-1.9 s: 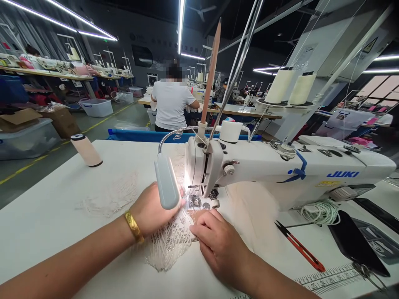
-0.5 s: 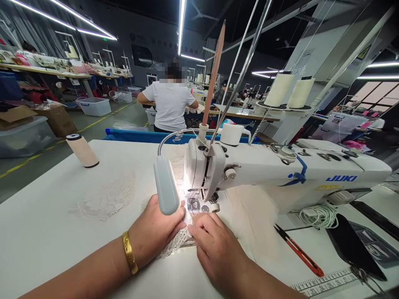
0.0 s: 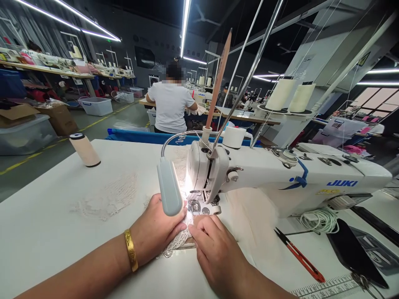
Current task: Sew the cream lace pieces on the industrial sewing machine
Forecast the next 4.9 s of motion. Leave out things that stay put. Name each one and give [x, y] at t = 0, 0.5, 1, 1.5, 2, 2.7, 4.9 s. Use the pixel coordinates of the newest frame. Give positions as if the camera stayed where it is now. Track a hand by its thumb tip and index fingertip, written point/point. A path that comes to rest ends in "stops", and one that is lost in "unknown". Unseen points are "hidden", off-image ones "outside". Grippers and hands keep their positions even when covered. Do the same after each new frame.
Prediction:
cream lace piece: [176, 235] [171, 228] [157, 208] [156, 203] [156, 201] [155, 197] [161, 204]
left hand: [192, 221]/[198, 212] [188, 220]/[193, 226] [189, 227]/[188, 241] [188, 221]/[193, 233] [187, 224]/[196, 235] [189, 214]/[192, 223] [105, 200]/[101, 193]
right hand: [215, 241]/[197, 238] [213, 240]/[198, 241] [209, 238]/[196, 232] [211, 231]/[198, 226] [212, 232]/[197, 228] [214, 225]/[202, 216] unknown

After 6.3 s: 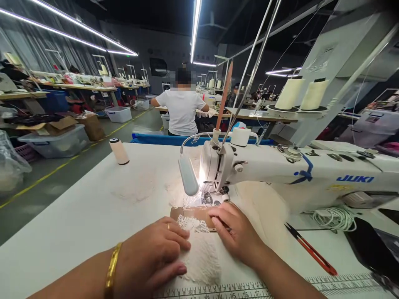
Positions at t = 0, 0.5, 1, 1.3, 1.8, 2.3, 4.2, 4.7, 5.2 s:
cream lace piece: [198, 253] [194, 252] [193, 239] [208, 246] [206, 236] [207, 231] [185, 226] [191, 229] [193, 231]
left hand: [193, 264]/[182, 274] [193, 232]/[192, 237] [199, 217]/[194, 226] [213, 231]/[209, 241] [218, 219]/[209, 229] [219, 218]/[214, 224] [198, 180]/[193, 187] [198, 207]/[198, 221] [203, 214]/[200, 224]
right hand: [225, 219]/[217, 221] [217, 235]/[215, 243] [218, 232]/[222, 244] [224, 238]/[211, 221] [215, 231]/[219, 226] [217, 220]/[220, 220] [226, 231]/[213, 233] [227, 232]/[210, 230] [226, 231]/[209, 228]

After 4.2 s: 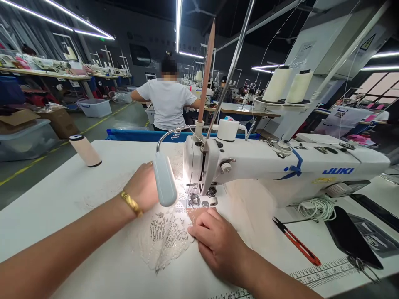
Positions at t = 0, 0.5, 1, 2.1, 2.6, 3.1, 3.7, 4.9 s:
cream lace piece: [166, 237] [171, 240] [173, 241] [177, 229] [175, 227] [170, 220] [169, 213] [154, 193]
left hand: [181, 182]/[176, 189] [181, 213]/[181, 228] [187, 220]/[185, 230] [193, 215]/[196, 207] [190, 215]/[197, 209] [191, 222]/[192, 226] [189, 217]/[190, 232] [189, 210]/[194, 220]
right hand: [213, 236]/[199, 241] [214, 238]/[195, 239] [213, 236]/[193, 237] [211, 229]/[204, 237] [211, 231]/[196, 226] [209, 230]/[197, 227] [209, 230]/[199, 237] [211, 221]/[202, 226]

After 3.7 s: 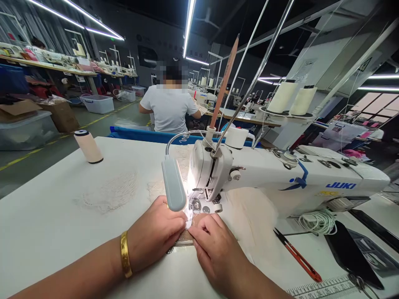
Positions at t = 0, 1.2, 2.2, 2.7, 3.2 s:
cream lace piece: [173, 216] [158, 194] [155, 211] stops
left hand: [190, 222]/[190, 238] [190, 214]/[194, 225] [139, 194]/[145, 191] [109, 201]/[105, 208] unknown
right hand: [210, 237]/[199, 244] [211, 227]/[202, 232] unknown

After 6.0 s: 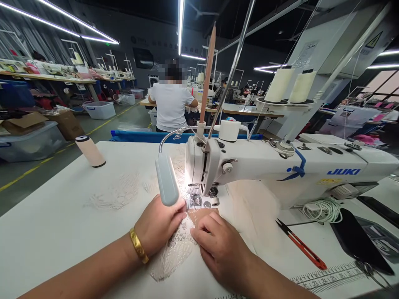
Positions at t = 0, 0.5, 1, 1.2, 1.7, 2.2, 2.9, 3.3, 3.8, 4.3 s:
cream lace piece: [173, 247] [181, 236] [179, 227] [178, 226] [173, 223] [162, 203] [156, 195] [156, 193] [156, 192] [155, 190]
left hand: [190, 209]/[189, 218] [197, 222]/[196, 219] [196, 212]/[198, 211] [195, 213]/[198, 211] [192, 213]/[193, 221] [192, 219]/[190, 233] [194, 215]/[198, 228] [195, 215]/[198, 226] [193, 217]/[198, 228] [193, 211]/[195, 221]
right hand: [218, 240]/[210, 250] [213, 234]/[204, 242] [209, 233]/[204, 236] [209, 233]/[201, 232] [208, 232]/[197, 222] [208, 231]/[199, 226] [212, 226]/[199, 223] [212, 224]/[203, 219] [212, 227]/[201, 225] [211, 224]/[202, 224]

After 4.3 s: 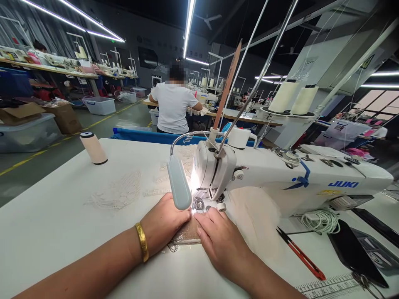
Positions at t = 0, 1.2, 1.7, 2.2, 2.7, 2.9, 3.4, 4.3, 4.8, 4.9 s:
cream lace piece: [161, 191] [171, 205] stops
cream lace piece: hidden hidden [113, 200] [139, 227] [181, 271] [180, 268] [181, 269] [192, 258] [187, 259] [187, 259]
left hand: [196, 214]/[197, 224] [117, 192]/[119, 187] [115, 188]/[111, 186] unknown
right hand: [213, 228]/[204, 228] [215, 230]/[209, 221] unknown

